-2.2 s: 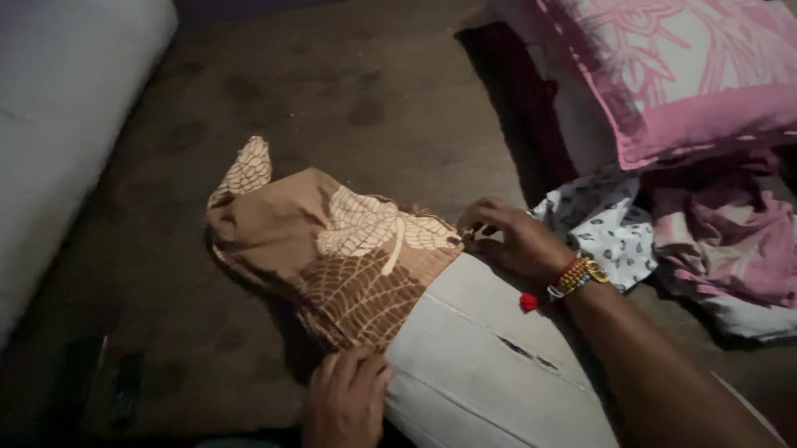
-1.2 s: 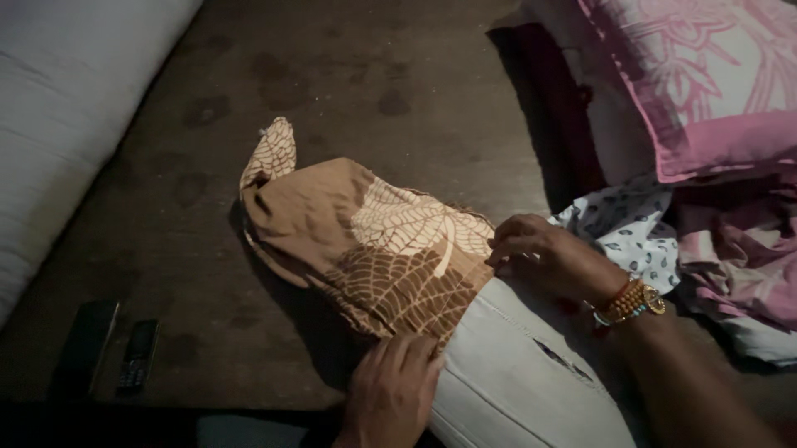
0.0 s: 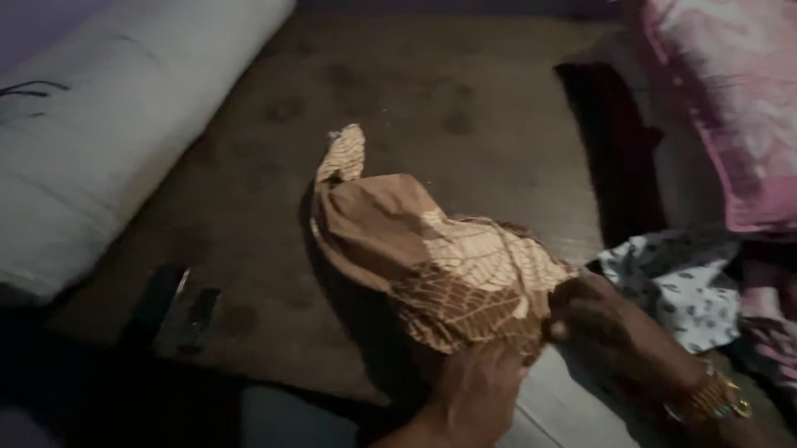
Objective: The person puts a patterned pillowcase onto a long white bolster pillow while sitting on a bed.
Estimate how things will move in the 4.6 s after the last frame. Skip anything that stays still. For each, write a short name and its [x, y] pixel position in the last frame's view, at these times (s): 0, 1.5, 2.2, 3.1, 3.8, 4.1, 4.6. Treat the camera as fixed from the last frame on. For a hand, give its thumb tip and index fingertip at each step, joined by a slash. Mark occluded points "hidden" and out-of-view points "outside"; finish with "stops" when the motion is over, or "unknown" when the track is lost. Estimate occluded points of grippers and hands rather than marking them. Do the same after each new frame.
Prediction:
brown leaf-patterned pillowcase: [438, 261] [411, 246] [415, 248] [428, 253] [425, 252] [419, 247] [415, 249]
long white bolster pillow: [563, 404] [525, 380] [537, 377] [557, 379] [551, 375] [541, 367] [533, 372]
left hand: [520, 382]/[513, 365] [427, 341]/[412, 319] [433, 350]/[429, 346] [447, 352]/[447, 344] [465, 346]/[453, 340] [519, 297]/[506, 279] [522, 280]/[517, 250]
right hand: [568, 334]/[557, 313] [510, 316]/[487, 305] [505, 244]/[503, 241] [547, 251]/[545, 244] [549, 257]/[538, 246] [549, 257]/[538, 245] [588, 207]/[554, 211]

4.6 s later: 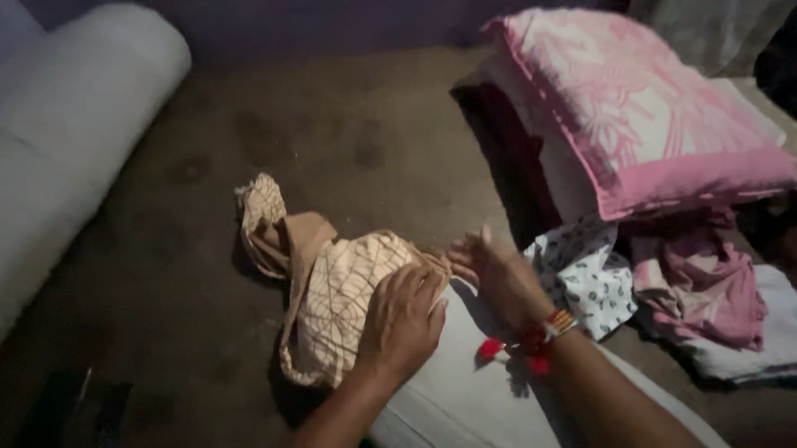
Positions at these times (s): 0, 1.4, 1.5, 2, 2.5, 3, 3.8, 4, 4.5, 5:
long white bolster pillow: [467, 388] [473, 388] [472, 389] [473, 390] [473, 390] [475, 390] [474, 392] [474, 392] [482, 387] [476, 364]
right hand: [492, 222]/[468, 227] [465, 262]/[457, 258] [463, 263]/[457, 257] [463, 262]/[456, 257] [461, 262]/[456, 257] [463, 263]/[457, 257] [462, 264]/[457, 259] [462, 263]/[457, 257] [464, 266]/[460, 262] [462, 268]/[458, 266]

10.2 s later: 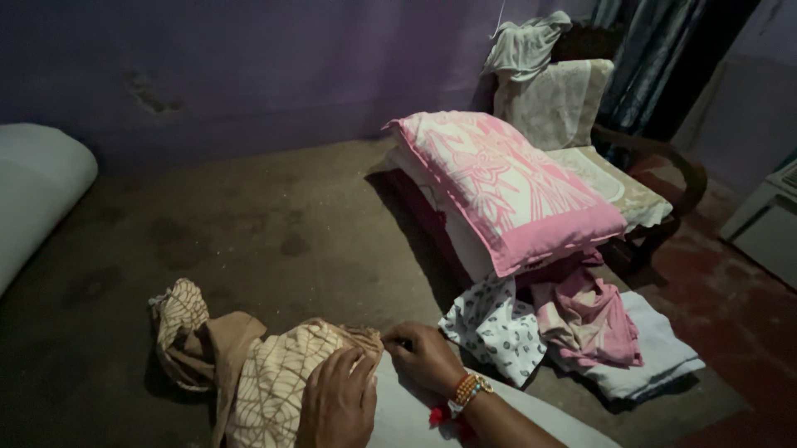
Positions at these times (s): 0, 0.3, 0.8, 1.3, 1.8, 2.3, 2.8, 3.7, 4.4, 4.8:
brown leaf-patterned pillowcase: [268, 373] [266, 372] [265, 374] [264, 375] [265, 374] [264, 374] [264, 374] [262, 385] stops
long white bolster pillow: [411, 423] [410, 424] [413, 433] [412, 436] [413, 438] [412, 439] [413, 439] outside stops
left hand: [371, 380]/[369, 354] [371, 380]/[368, 354] [371, 378]/[368, 352] [370, 377]/[367, 353] [371, 377]/[368, 353] [371, 378]/[368, 351] [370, 377]/[367, 352] [364, 380]/[361, 358] [359, 376]/[353, 372] [355, 394]/[350, 387]

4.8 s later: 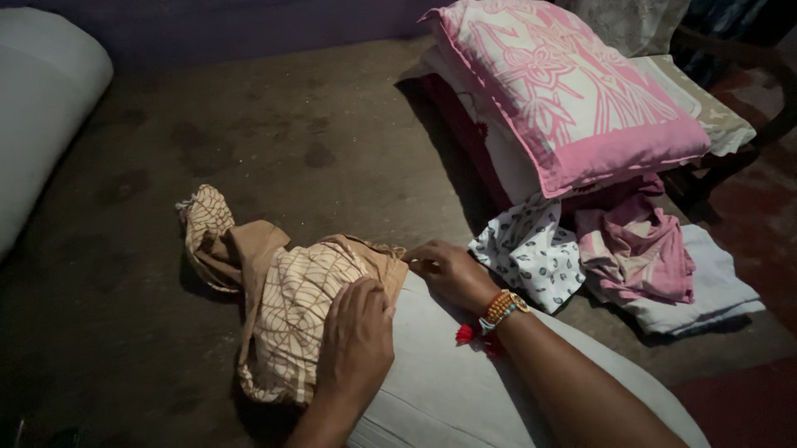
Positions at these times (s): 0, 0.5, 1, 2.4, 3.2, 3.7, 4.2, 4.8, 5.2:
brown leaf-patterned pillowcase: [295, 294] [306, 298] [307, 285] [324, 249] [307, 268] [294, 261] [309, 282] [308, 276] [325, 279]
long white bolster pillow: [445, 380] [458, 373] [466, 365] [445, 355] [466, 352] [451, 353] [453, 365] [452, 362] [457, 357]
left hand: [391, 309]/[385, 301] [397, 312]/[388, 292] [397, 318]/[390, 290] [315, 354]/[307, 344] [395, 308]/[380, 292] [398, 249]/[399, 249] [377, 359]/[372, 344] [337, 373]/[338, 370] [360, 393]/[341, 394]
right hand: [416, 270]/[407, 259] [418, 265]/[415, 259] [469, 314]/[469, 298] [409, 280]/[416, 271] [473, 271]/[494, 282] [462, 278]/[478, 289] [436, 282]/[439, 266] [393, 278]/[393, 272] [440, 272]/[447, 257]

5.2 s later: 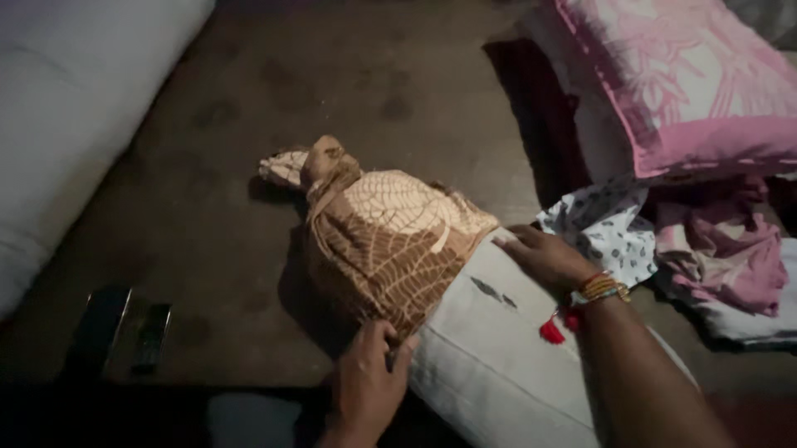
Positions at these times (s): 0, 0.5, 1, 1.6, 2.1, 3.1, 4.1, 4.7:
brown leaf-patterned pillowcase: [386, 236] [394, 203] [390, 260] [383, 259] [374, 269] [372, 238] [381, 256] [377, 254]
long white bolster pillow: [504, 330] [525, 296] [521, 341] [519, 344] [517, 336] [513, 351] [528, 377] [518, 370]
left hand: [411, 341]/[392, 340] [433, 321]/[450, 316] [323, 325]/[313, 307] [333, 162]/[349, 158] [284, 172]/[293, 175] [402, 346]/[387, 331] [436, 371]/[426, 357] [436, 367]/[421, 356]
right hand: [501, 247]/[508, 234] [562, 334]/[538, 276] [448, 444]/[421, 427] [485, 295]/[480, 284] [483, 291]/[478, 278] [456, 283]/[443, 276] [486, 258]/[479, 245] [480, 242]/[474, 241]

